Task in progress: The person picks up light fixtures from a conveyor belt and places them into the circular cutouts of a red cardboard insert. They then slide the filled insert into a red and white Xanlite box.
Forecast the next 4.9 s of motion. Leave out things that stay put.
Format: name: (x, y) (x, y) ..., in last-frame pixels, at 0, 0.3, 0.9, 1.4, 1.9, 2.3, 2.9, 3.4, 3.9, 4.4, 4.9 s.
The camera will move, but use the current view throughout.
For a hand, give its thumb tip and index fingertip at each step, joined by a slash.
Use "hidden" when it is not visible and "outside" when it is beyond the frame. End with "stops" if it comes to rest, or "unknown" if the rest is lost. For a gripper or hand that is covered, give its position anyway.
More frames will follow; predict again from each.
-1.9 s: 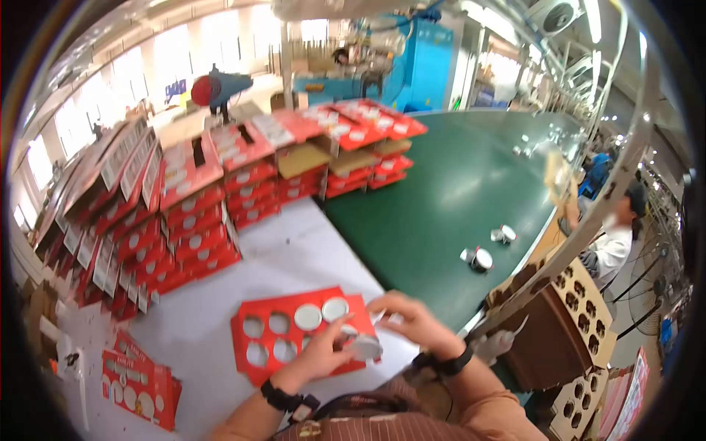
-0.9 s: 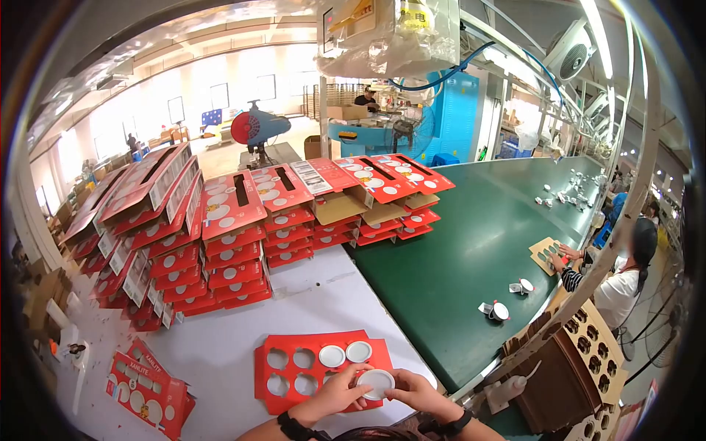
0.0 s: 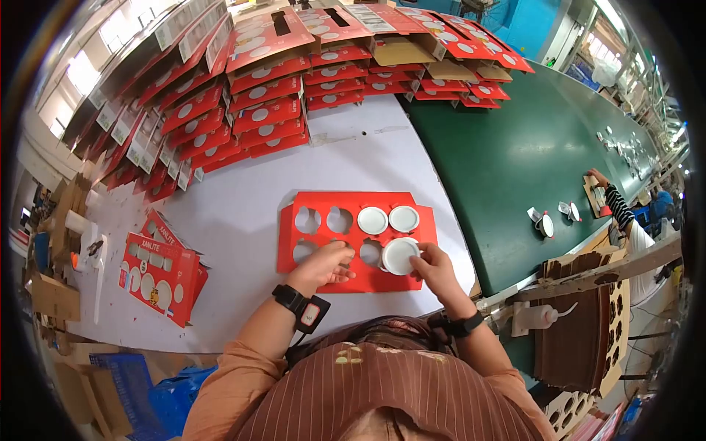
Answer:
red cardboard insert: (356, 238) (365, 241) (378, 242) (381, 243) (381, 243) (385, 232) (383, 225) stops
round white light fixture: (402, 256) (389, 256) (386, 262) (393, 265) (392, 257) (404, 242) (409, 245) stops
round white light fixture: (545, 225) (545, 225) (545, 225) (545, 225) (545, 225) (545, 225) (532, 227) (462, 214) (407, 250) (410, 286) (400, 276)
left hand: (353, 251)/(352, 249) (364, 257)/(361, 250) (373, 271)/(370, 265) (372, 271)/(370, 263) (375, 263)/(378, 252) (382, 257)/(374, 242) (370, 252)/(368, 237) (394, 235)/(396, 209) (400, 262)/(405, 228) (399, 282)/(407, 236) (385, 277)/(394, 255)
right hand: (412, 257)/(413, 251) (399, 258)/(406, 249) (395, 257)/(400, 251) (400, 269)/(401, 256) (396, 274)/(395, 269) (414, 266)/(414, 250) (530, 226)/(542, 233) (467, 212)/(475, 208) (411, 258)/(422, 242) (424, 264)/(416, 262) (415, 258)/(406, 264)

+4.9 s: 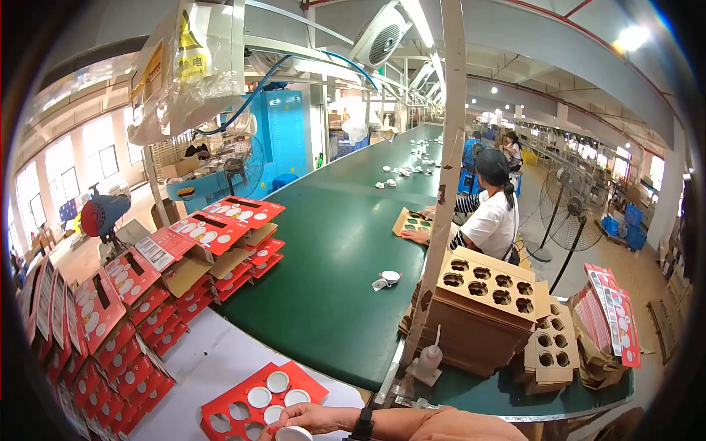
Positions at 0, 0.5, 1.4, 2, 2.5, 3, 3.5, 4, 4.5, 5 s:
red cardboard insert: (259, 410) (259, 410) (269, 417) (283, 418) (281, 416) (288, 419) (291, 424) (261, 418) (262, 422) (257, 411)
round white light fixture: (293, 434) (280, 428) (255, 406) (260, 414) (260, 414) (266, 417) (238, 406) stops
round white light fixture: (389, 277) (389, 277) (389, 277) (389, 277) (389, 277) (389, 277) (389, 277) (385, 284) (381, 292) (291, 327)
left hand: outside/(279, 426) (272, 430)/(264, 416) (236, 420)/(235, 422) (251, 428)/(250, 424) (256, 427)/(256, 425) (263, 429)/(261, 428) (261, 430)/(254, 425) (232, 424)/(226, 419) (218, 430)/(204, 421) (252, 394)/(244, 378)
right hand: (283, 420)/(283, 427) (287, 426)/(282, 418) (260, 402)/(262, 397) (272, 412)/(270, 408) (265, 410)/(262, 406) (275, 420)/(274, 414) (288, 428)/(281, 421) (369, 287)/(380, 281) (377, 291)/(386, 288) (289, 327)/(286, 318)

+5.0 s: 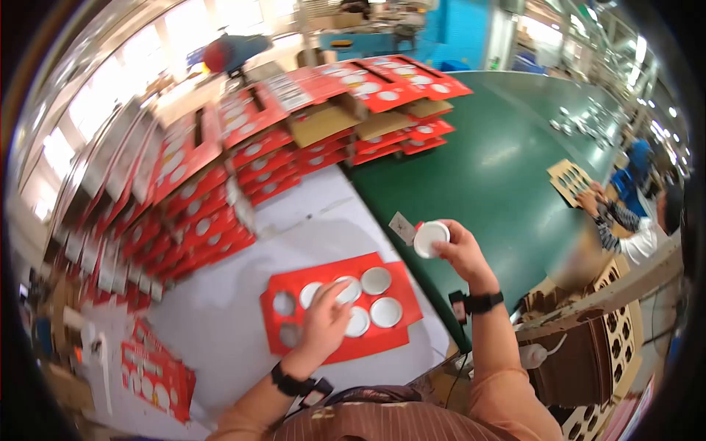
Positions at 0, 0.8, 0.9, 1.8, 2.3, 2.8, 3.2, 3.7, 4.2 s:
red cardboard insert: (336, 309) (336, 309) (336, 309) (334, 308) (341, 311) (349, 316) (352, 315) (349, 312) (352, 307)
round white light fixture: (431, 239) (362, 387) (359, 381) (376, 346) (348, 329) (347, 336) (347, 335) (344, 332) (348, 329)
left hand: (345, 306)/(345, 283) (347, 381)/(348, 337) (347, 374)/(354, 344) (312, 343)/(304, 327) (318, 343)/(316, 334) (326, 350)/(326, 342) (328, 352)/(328, 341) (333, 354)/(323, 332) (339, 349)/(333, 338)
right hand: (434, 242)/(434, 228) (364, 374)/(359, 373) (366, 366)/(359, 368) (383, 345)/(382, 338) (349, 329)/(356, 323) (351, 334)/(362, 327) (354, 335)/(361, 328) (352, 334)/(350, 319) (358, 337)/(357, 320)

